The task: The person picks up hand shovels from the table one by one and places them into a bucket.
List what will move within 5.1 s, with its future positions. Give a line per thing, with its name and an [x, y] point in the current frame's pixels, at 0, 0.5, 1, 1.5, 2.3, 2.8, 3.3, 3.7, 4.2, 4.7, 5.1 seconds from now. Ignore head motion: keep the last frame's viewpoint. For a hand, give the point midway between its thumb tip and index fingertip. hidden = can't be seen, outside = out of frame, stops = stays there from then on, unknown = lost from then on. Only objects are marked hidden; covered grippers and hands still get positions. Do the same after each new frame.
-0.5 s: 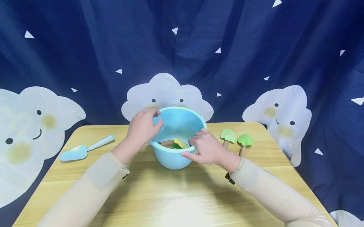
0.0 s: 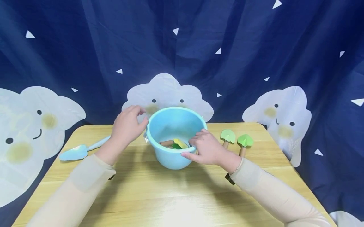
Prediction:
light blue plastic hand shovel: [88, 149] [88, 149] [88, 149] [88, 149] [88, 149] [76, 149] [79, 149] [80, 148] stops
left hand: [143, 115] [128, 118] [113, 120] [110, 125] [110, 133] [109, 137] [108, 138] [108, 140] [108, 143] stops

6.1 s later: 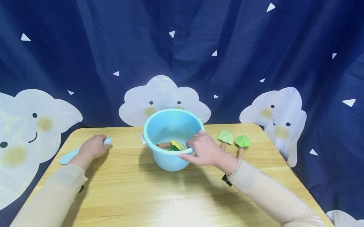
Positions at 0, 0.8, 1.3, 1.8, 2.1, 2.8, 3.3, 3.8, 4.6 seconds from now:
light blue plastic hand shovel: [76, 153] [110, 139] [115, 139] [114, 146] [117, 146] [128, 146] [135, 145] [136, 145] [134, 133]
left hand: [106, 145] [110, 140] [116, 139] [122, 137] [125, 136] [130, 135] [132, 135] [135, 135] [130, 122]

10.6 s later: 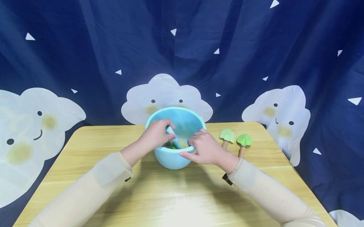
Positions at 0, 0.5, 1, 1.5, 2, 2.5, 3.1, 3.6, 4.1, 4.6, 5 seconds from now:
left hand: [173, 134] [170, 141] [167, 142] [168, 141] [168, 142] [171, 140] [176, 129] [171, 134] [170, 149] [170, 153] [169, 154]

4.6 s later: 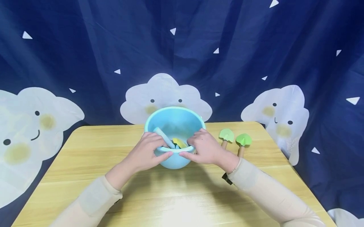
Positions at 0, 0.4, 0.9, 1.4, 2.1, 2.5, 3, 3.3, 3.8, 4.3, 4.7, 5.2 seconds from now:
right hand: [188, 153] [187, 154] [186, 152] [187, 146] [211, 130] [215, 136] [218, 141] [219, 143] [219, 150] stops

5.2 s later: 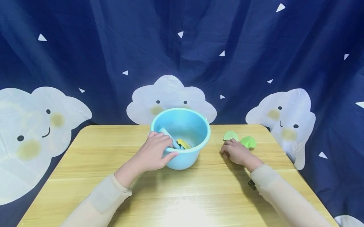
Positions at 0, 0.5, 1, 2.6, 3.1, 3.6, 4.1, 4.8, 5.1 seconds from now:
pale green shovel with wooden handle: [229, 142] [229, 142] [228, 142] [226, 141] [223, 142] [221, 143] [221, 140] [225, 127] [228, 120]
right hand: [224, 154] [225, 153] [223, 151] [223, 141] [222, 140] [221, 138] [222, 133] [229, 119] [233, 110]

